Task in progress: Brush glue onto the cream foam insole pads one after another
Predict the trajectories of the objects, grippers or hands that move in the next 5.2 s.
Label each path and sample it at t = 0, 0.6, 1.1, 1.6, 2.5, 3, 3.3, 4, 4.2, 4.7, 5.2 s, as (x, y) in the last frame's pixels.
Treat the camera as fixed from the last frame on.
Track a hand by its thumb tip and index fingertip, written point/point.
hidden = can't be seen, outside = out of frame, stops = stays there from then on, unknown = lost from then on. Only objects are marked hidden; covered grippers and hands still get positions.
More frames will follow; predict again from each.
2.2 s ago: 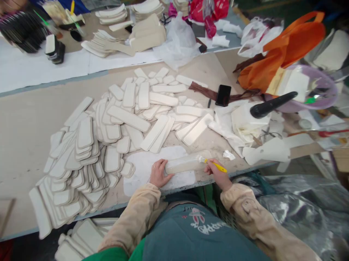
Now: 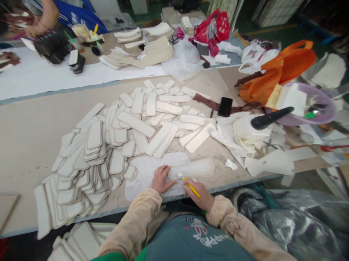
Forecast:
yellow glue brush: (191, 188) (223, 184) (226, 178) (230, 170) (224, 171) (217, 167) (218, 166) (217, 166) (216, 166) (192, 181) (212, 175)
cream foam insole pad: (158, 138) (160, 138) (158, 134) (177, 168) (196, 170) (193, 169) stops
left hand: (177, 183)/(172, 167) (155, 150)/(152, 147) (150, 146)/(152, 148) (164, 172)/(166, 176) (174, 175)/(169, 173) stops
right hand: (187, 187)/(185, 188) (214, 182)/(214, 179) unknown

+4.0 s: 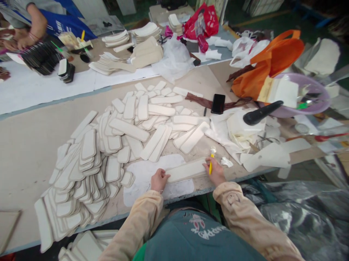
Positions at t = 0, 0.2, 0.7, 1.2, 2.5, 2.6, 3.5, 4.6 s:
yellow glue brush: (211, 165) (211, 165) (187, 183) (207, 174) (231, 167) (231, 167) (220, 170) (166, 200)
cream foam insole pad: (187, 171) (186, 170) (186, 170) (185, 170) (199, 185) (199, 184) (168, 167) (119, 218)
beige insole backing piece: hidden hidden (187, 174) (186, 174) (200, 189) (200, 188) (168, 168) (128, 211)
left hand: (168, 175)/(165, 174) (168, 175)/(165, 174) (168, 175)/(165, 173) (168, 175)/(164, 174) (191, 167)/(185, 159) (191, 167)/(186, 159) (127, 152)/(128, 148) (82, 244)/(84, 229)
right hand: (205, 164)/(206, 161) (206, 163)/(207, 160) (183, 184)/(182, 179) (202, 174)/(201, 169) (204, 167)/(212, 155) (204, 167)/(213, 154) (202, 180)/(207, 166) (151, 209)/(158, 193)

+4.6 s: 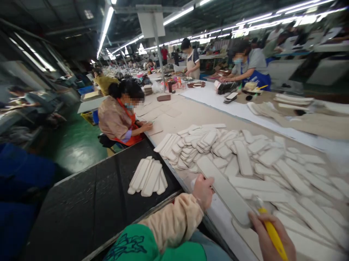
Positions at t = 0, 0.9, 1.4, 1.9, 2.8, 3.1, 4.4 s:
yellow glue brush: (273, 233) hidden hidden outside (272, 250) outside outside
cream foam insole pad: (225, 190) (170, 165) (210, 152) (218, 133) stops
beige insole backing piece: (224, 194) (165, 159) (209, 146) hidden hidden hidden hidden
left hand: (216, 177)/(212, 171) (162, 152)/(162, 151) (211, 137)/(210, 136) (227, 137)/(227, 132) (241, 227)/(246, 214) stops

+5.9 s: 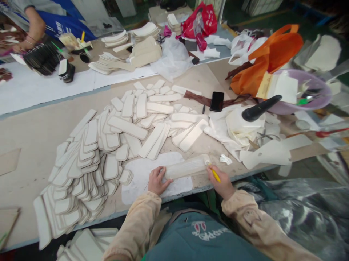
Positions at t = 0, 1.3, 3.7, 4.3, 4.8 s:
yellow glue brush: (214, 173) (226, 187) (239, 182) (222, 171) (215, 168)
cream foam insole pad: (151, 140) (153, 139) (200, 189) (189, 168) (187, 168)
left hand: (171, 180)/(166, 168) (145, 154)/(146, 151) (178, 196)/(180, 194) (166, 175)/(162, 173) (165, 172)/(163, 169)
right hand: (207, 171)/(206, 171) (214, 182)/(216, 176) (223, 180)/(228, 175) (212, 170)/(215, 167) (208, 167)/(209, 166)

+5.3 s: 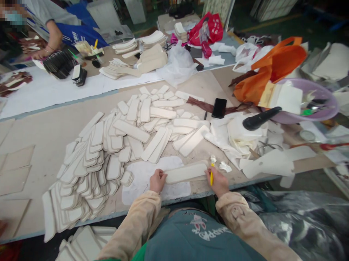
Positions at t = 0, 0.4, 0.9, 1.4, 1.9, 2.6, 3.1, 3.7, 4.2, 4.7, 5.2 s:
yellow glue brush: (212, 175) (211, 173) (211, 174) (211, 174) (190, 184) (212, 174) (216, 172) (190, 172) (181, 176) (180, 178) (181, 186)
cream foam insole pad: (186, 173) (185, 173) (186, 173) (186, 173) (186, 172) (186, 171) (182, 172) (160, 172) (153, 173) (144, 165) (145, 175)
beige insole backing piece: (186, 170) (186, 170) (186, 170) (186, 170) (186, 175) (186, 174) (182, 177) (158, 179) (150, 181) (140, 173) (141, 185)
left hand: (165, 175)/(163, 173) (165, 175)/(162, 173) (166, 178)/(162, 171) (166, 178)/(163, 171) (167, 177)/(167, 171) (166, 177)/(166, 172) (174, 170)/(170, 166) (135, 157)/(143, 149) (123, 155)/(130, 150) (121, 149)/(118, 149) (119, 159)/(120, 157)
right hand: (207, 172)/(208, 170) (207, 171)/(208, 171) (206, 171)/(209, 170) (206, 171)/(209, 170) (187, 182)/(186, 179) (207, 173)/(205, 167) (203, 176)/(208, 165) (171, 178)/(180, 166) (162, 178)/(171, 169) (163, 185)/(173, 174) (164, 190)/(175, 181)

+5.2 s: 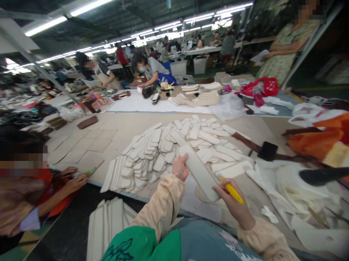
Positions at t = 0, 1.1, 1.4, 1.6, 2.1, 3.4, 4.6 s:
yellow glue brush: (232, 191) (258, 204) (266, 207) (261, 209) (262, 217) (232, 204) (216, 197)
cream foam insole pad: (200, 172) (173, 166) (156, 137) (155, 135) (164, 131) stops
beige insole backing piece: (199, 175) (174, 168) (156, 138) (155, 136) (161, 133) hidden hidden
left hand: (191, 152)/(188, 152) (173, 163)/(169, 158) (155, 134)/(153, 133) (154, 133)/(151, 130) (202, 196)/(204, 186) stops

